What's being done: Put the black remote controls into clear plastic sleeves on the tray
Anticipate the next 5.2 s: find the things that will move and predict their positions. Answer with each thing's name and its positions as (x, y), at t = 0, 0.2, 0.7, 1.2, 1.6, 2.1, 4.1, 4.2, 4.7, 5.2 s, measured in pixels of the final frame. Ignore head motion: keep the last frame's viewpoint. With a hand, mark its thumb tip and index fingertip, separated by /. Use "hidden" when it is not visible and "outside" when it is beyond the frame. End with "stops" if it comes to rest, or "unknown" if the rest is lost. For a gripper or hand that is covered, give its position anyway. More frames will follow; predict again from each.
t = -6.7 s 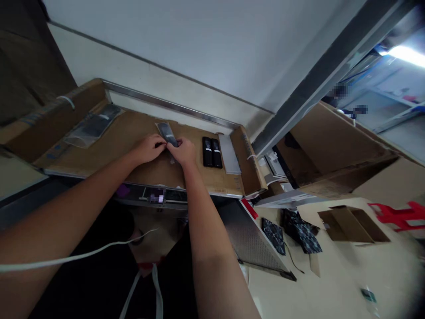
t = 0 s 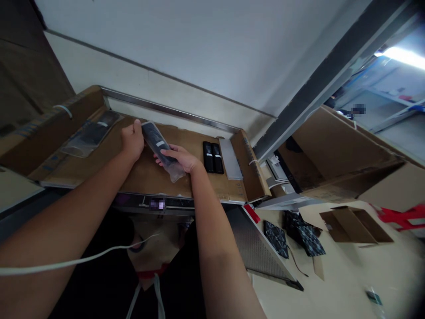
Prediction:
black remote control: (159, 145) (159, 145) (165, 149) (163, 148) (163, 147) (175, 141) (188, 146) (188, 146) (186, 147) (187, 149)
clear plastic sleeve: (163, 151) (163, 151) (168, 155) (167, 154) (167, 153) (176, 138) (133, 132) (146, 145) (160, 152) (157, 154)
left hand: (137, 120)/(141, 135) (138, 121)/(142, 136) (151, 129)/(151, 136) (145, 123)/(147, 133) (145, 123)/(145, 137) (183, 104)/(173, 116) (138, 84)/(134, 87) (144, 109)/(141, 107) (159, 147)/(154, 137) (154, 141)/(154, 134)
right hand: (158, 151)/(159, 150) (159, 152)/(159, 150) (160, 150)/(160, 150) (160, 151)/(160, 148) (161, 151)/(160, 146) (161, 154)/(160, 147) (180, 139)/(177, 141) (181, 139)/(177, 141) (181, 136)/(178, 141) (178, 145)/(189, 140)

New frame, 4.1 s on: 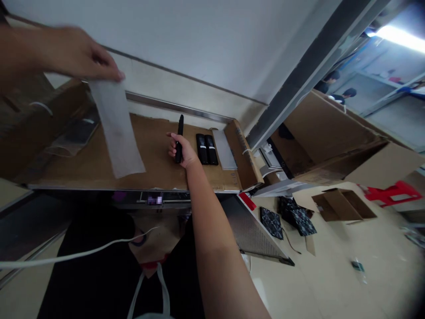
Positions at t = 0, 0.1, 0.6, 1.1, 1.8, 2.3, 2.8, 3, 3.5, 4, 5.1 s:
black remote control: (179, 139) (180, 139) (177, 140) (179, 143) (181, 141) (175, 141) (174, 141) (185, 143) (223, 139) (189, 142) (187, 145)
clear plastic sleeve: (117, 127) (133, 140) (149, 146) (146, 148) stops
left hand: (119, 75)/(116, 79) (130, 102)/(127, 100) (151, 142)/(145, 132) (145, 136)/(144, 128) (164, 148)/(160, 137) (136, 129)/(136, 128) (134, 130)/(134, 133) (136, 132)/(138, 135) (139, 132)/(138, 135) stops
right hand: (170, 132)/(168, 135) (171, 132)/(168, 134) (171, 129)/(169, 135) (169, 138)/(180, 133) (172, 138)/(180, 134) (162, 149)/(179, 133) (166, 149)/(177, 137) (179, 152)/(190, 139) (219, 149)/(226, 136) (188, 150)/(187, 139) (187, 150)/(185, 145)

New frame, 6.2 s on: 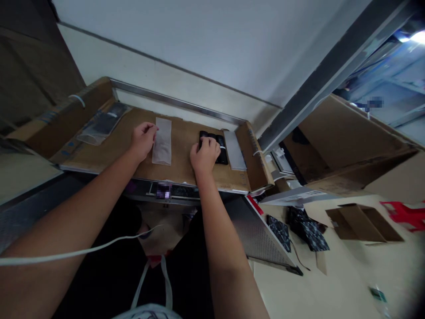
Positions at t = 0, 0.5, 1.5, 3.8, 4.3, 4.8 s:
clear plastic sleeve: (162, 141) (161, 141) (228, 144) (234, 150) stops
black remote control: (110, 119) (110, 119) (110, 119) (110, 119) (110, 119) (131, 128)
clear plastic sleeve: (104, 124) (104, 124) (104, 124) (104, 124) (104, 124) (129, 131)
right hand: (198, 146)/(200, 140) (163, 158)/(165, 150) (238, 158)/(236, 156) unknown

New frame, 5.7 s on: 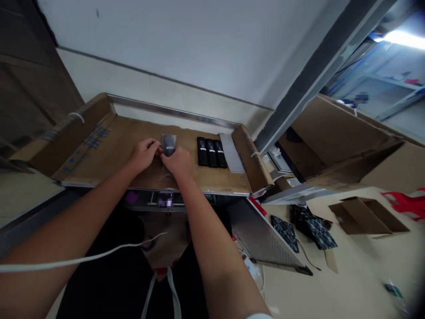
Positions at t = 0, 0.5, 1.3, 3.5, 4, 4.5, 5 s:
black remote control: (169, 150) (174, 144) (174, 147) (194, 141) (204, 141) (220, 139) (187, 148)
clear plastic sleeve: (169, 155) (174, 153) (177, 156) hidden (157, 150) (158, 152) (154, 164)
left hand: (158, 143)/(160, 147) (156, 135)/(158, 144) (165, 119)/(162, 133) unknown
right hand: (161, 152)/(172, 152) (164, 152)/(169, 155) (166, 156)/(169, 157) (186, 148)/(193, 143) (199, 148)/(212, 140) (215, 145)/(222, 135) (187, 146)/(186, 141)

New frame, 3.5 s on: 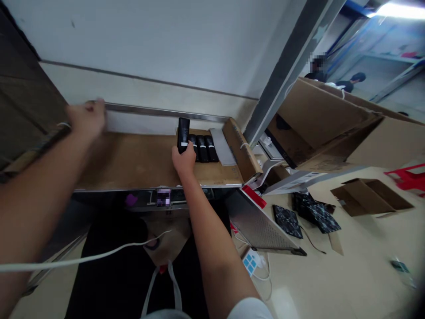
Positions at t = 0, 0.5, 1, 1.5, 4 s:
black remote control: (183, 138) (192, 138) (207, 134) (177, 146) (180, 148)
clear plastic sleeve: hidden (145, 151) (147, 153) (145, 164) (217, 147)
right hand: (175, 146)/(183, 141) (188, 145)/(200, 136) (204, 140)/(210, 131) (177, 144)/(176, 139) (211, 176)/(222, 183)

